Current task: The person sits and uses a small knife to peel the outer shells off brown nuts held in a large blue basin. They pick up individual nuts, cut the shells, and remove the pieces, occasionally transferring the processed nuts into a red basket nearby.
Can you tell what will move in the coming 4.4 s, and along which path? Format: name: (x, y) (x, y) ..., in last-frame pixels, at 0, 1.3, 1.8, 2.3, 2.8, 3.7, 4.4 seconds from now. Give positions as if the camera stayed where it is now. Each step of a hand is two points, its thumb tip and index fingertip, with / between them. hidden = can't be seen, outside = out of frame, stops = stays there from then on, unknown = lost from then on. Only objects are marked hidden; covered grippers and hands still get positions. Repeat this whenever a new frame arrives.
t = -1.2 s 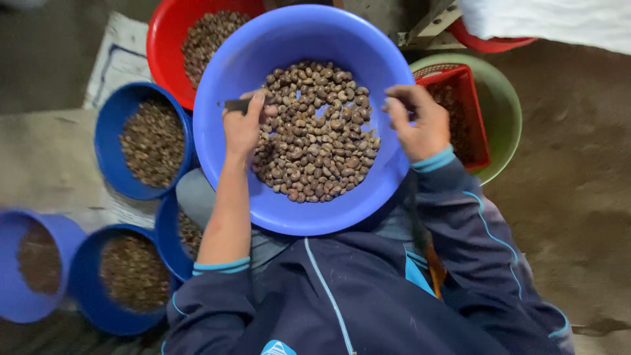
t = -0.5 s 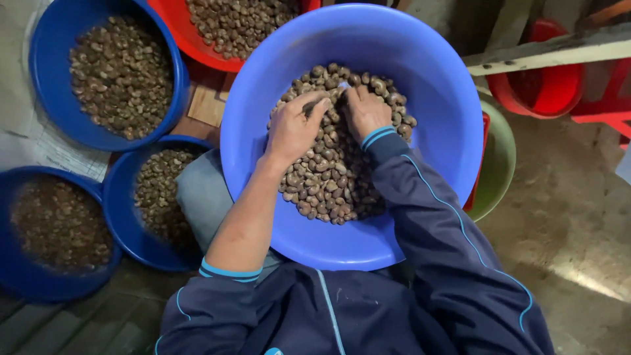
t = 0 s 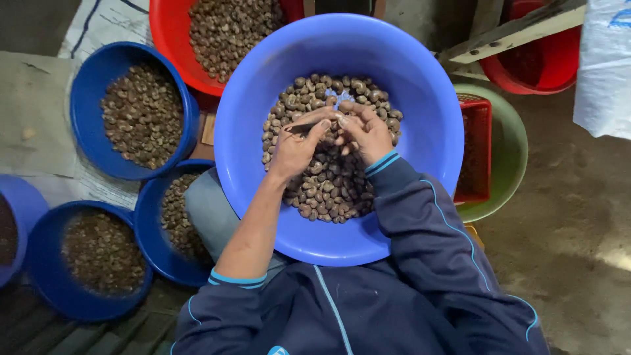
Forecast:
small dark knife: (301, 128) (298, 126) (296, 123) (297, 122) (302, 125) (286, 115) (285, 113)
left hand: (332, 117)/(335, 110) (324, 117)/(333, 110) (324, 115)/(330, 108) (323, 116)/(329, 110) (328, 120)/(333, 113) (306, 107)/(314, 107) (303, 109)/(310, 102)
right hand: (341, 119)/(344, 106) (333, 128)/(337, 111) (333, 129)/(338, 112) (338, 125)/(345, 116) (337, 126)/(340, 111) (501, 132)/(526, 125) (362, 123)/(362, 113)

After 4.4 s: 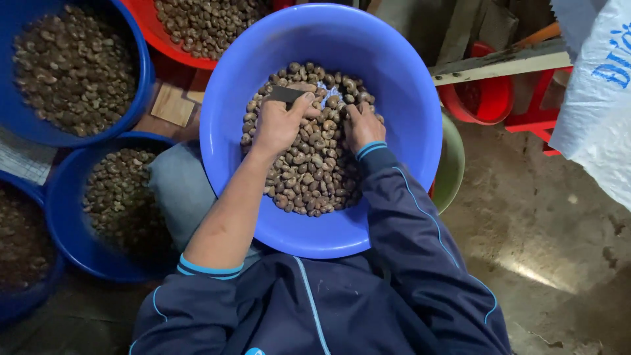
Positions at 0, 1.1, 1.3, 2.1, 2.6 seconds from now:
small dark knife: (288, 95) (309, 112) stops
left hand: (309, 93)/(314, 89) (338, 111)/(343, 104) stops

